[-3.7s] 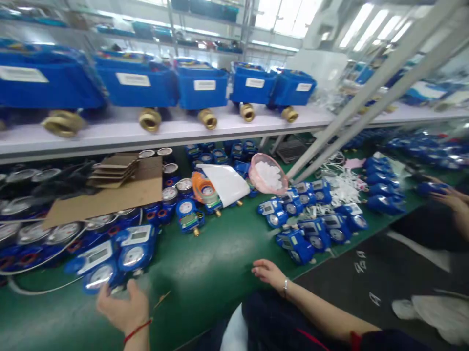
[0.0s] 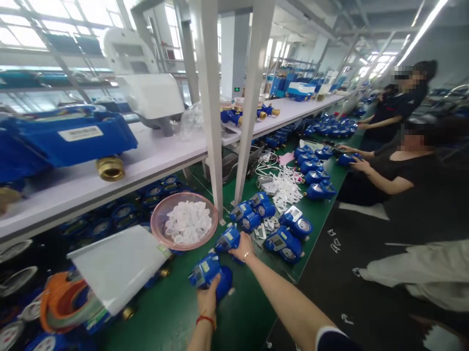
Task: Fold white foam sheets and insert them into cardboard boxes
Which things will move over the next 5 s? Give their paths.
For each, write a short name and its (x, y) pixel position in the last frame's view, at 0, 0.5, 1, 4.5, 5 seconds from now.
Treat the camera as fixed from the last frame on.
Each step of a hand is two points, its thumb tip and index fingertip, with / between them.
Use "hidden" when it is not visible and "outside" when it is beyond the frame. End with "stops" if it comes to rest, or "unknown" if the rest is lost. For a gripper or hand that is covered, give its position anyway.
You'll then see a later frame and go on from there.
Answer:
blue water meter: (210, 275) outside hidden hidden hidden
blue water meter: (232, 242) outside hidden hidden hidden
left hand: (217, 276)/(214, 278) outside unknown
right hand: (230, 254)/(238, 239) outside unknown

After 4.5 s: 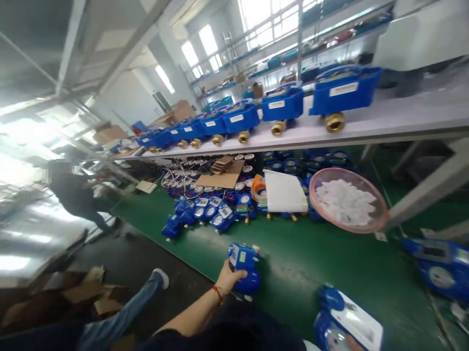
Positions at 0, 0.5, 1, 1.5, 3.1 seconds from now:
blue water meter: (244, 267) (176, 236) (172, 228) hidden (176, 234)
blue water meter: hidden hidden hidden (402, 252) (207, 256)
blue water meter: hidden hidden hidden outside (250, 271)
left hand: (245, 272)/(238, 260) (179, 238)/(175, 237) (175, 236)/(171, 232) (239, 255)/(245, 250) (215, 267)/(208, 257)

